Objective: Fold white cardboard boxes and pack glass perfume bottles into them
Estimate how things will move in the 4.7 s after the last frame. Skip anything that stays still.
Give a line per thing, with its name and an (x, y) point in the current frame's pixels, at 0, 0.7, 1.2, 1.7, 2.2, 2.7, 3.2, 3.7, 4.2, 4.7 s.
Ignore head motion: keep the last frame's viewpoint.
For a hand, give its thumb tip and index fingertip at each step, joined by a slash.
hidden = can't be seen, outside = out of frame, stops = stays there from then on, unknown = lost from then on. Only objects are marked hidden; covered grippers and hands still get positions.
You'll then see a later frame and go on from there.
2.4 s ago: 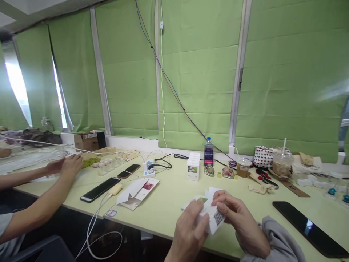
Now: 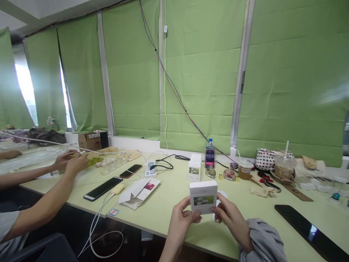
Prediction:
white perfume box with green flower picture: (203, 198) (219, 204) (208, 213) (210, 209) (207, 210) (207, 211) (206, 210) (207, 210) (199, 204) (199, 204)
plain white cardboard insert: (221, 198) (221, 198) (221, 198) (221, 198) (221, 198) (221, 198) (221, 198) (221, 198) (220, 206) (224, 205)
left hand: (203, 211)/(199, 196) (213, 229)/(208, 206) (209, 220)/(208, 205) (201, 224)/(204, 199) (199, 221)/(196, 196) (197, 218)/(197, 195) (198, 215)/(195, 194) (198, 216)/(196, 195) (194, 206)/(175, 191) (185, 204)/(175, 193)
right hand: (213, 205)/(207, 198) (226, 198)/(216, 200) (216, 204)/(208, 200) (215, 199)/(214, 207) (217, 199)/(216, 210) (214, 200)/(210, 202) (208, 208)/(213, 208) (209, 208)/(215, 210) (224, 202)/(225, 193) (235, 208)/(233, 201)

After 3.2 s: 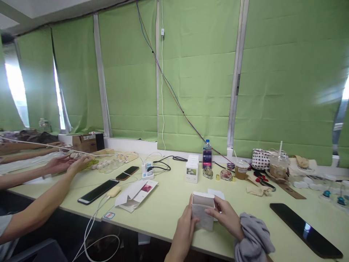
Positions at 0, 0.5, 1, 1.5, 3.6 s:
white perfume box with green flower picture: (203, 211) (204, 211) (197, 205) stops
plain white cardboard insert: (218, 198) (218, 198) (217, 206) (221, 205) hidden
left hand: (195, 216)/(193, 195) (196, 217)/(194, 195) (192, 207)/(173, 192) (182, 205)/(172, 194) (191, 223)/(190, 212)
right hand: (205, 209)/(210, 209) (206, 209)/(212, 210) (221, 202)/(222, 193) (232, 208)/(230, 201) unknown

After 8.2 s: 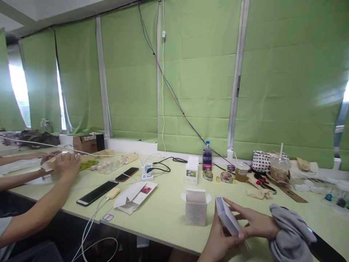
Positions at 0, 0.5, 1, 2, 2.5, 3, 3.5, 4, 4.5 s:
plain white cardboard insert: (227, 217) (230, 218) (230, 219) (232, 221) (228, 205) stops
left hand: (245, 241)/(223, 200) (248, 251)/(231, 205) (249, 252)/(231, 204) (222, 212)/(232, 216) (217, 196)/(242, 213) (215, 198)/(238, 211) stops
right hand: (240, 225)/(222, 198) (229, 221)/(223, 203) (230, 222)/(223, 204) (230, 216)/(222, 200) (245, 225)/(225, 203) (247, 215)/(231, 210) (248, 220)/(227, 212) (241, 214)/(229, 212) (250, 217)/(224, 203)

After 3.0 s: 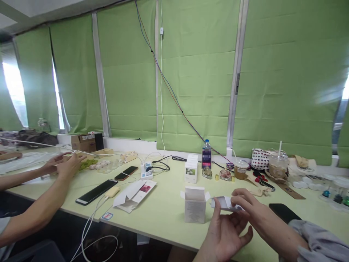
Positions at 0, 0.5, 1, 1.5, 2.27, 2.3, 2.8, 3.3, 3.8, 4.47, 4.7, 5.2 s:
white perfume box with green flower picture: (195, 205) (195, 205) (195, 205) (195, 205) (195, 205) (195, 205) (195, 205) (215, 220) (217, 222) (215, 219) stops
plain white cardboard insert: (226, 203) (225, 203) (223, 203) (224, 204) (221, 203) (221, 202) (233, 186) (224, 197) (221, 208) (214, 205) stops
left hand: (214, 197)/(236, 208) (212, 197)/(235, 207) (211, 196)/(233, 208) (212, 196)/(234, 209) (210, 196)/(236, 208) (209, 197)/(237, 210) (193, 203)/(189, 193) (210, 222)/(207, 200) (212, 228)/(213, 201) (208, 224)/(204, 198) (208, 224)/(203, 198) (209, 221)/(209, 211)
right hand: (246, 213)/(230, 208) (247, 217)/(226, 209) (240, 211)/(227, 210) (248, 214)/(223, 201) (234, 205)/(230, 212) (233, 204)/(232, 212) (247, 194)/(241, 188) (242, 197)/(235, 194) (240, 211)/(224, 209) (225, 208)/(212, 206) (220, 204)/(213, 206) (219, 199)/(216, 205)

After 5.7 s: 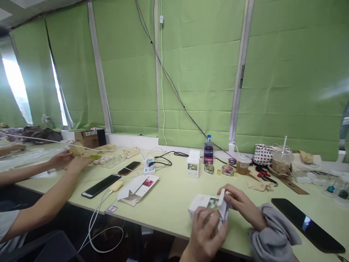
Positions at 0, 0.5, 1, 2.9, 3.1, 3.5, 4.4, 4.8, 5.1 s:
white perfume box with green flower picture: (208, 207) (210, 211) (208, 208) (191, 194) stops
round greenish glass perfume bottle: (209, 168) (209, 168) (209, 168) (216, 192) (218, 195) (218, 195) (222, 210) stops
gold perfume cap: (219, 172) (219, 172) (219, 172) (219, 172) (219, 172) (226, 183) (245, 211) (254, 211) hidden
left hand: (218, 226)/(229, 225) (226, 240)/(234, 243) (219, 231)/(228, 232) (187, 197)/(181, 184) (190, 211)/(192, 209) (224, 216)/(222, 189) (221, 216)/(226, 204) stops
right hand: (221, 193)/(219, 197) (223, 198)/(227, 207) (223, 196)/(222, 201) (221, 193)/(218, 189) (223, 178)/(220, 177) unknown

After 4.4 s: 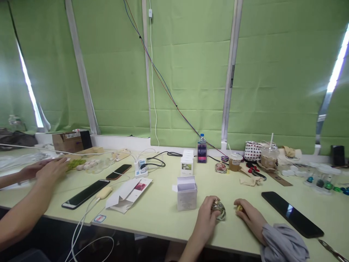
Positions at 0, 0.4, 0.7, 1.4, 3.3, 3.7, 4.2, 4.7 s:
gold perfume cap: (239, 208) (248, 207) hidden hidden hidden (217, 196) (218, 198) (218, 200)
small gold spray nozzle: hidden (240, 212) (240, 212) (218, 200) (218, 199) hidden hidden hidden
left hand: (217, 215)/(222, 203) (218, 215)/(222, 202) (218, 214)/(222, 201) (221, 203)/(221, 201) (219, 202)/(220, 200) (220, 203)/(220, 200) (220, 206)/(221, 200) (219, 207)/(220, 200)
right hand: (240, 210)/(236, 206) (248, 203)/(245, 204) (242, 209)/(239, 205) (225, 192)/(220, 191) unknown

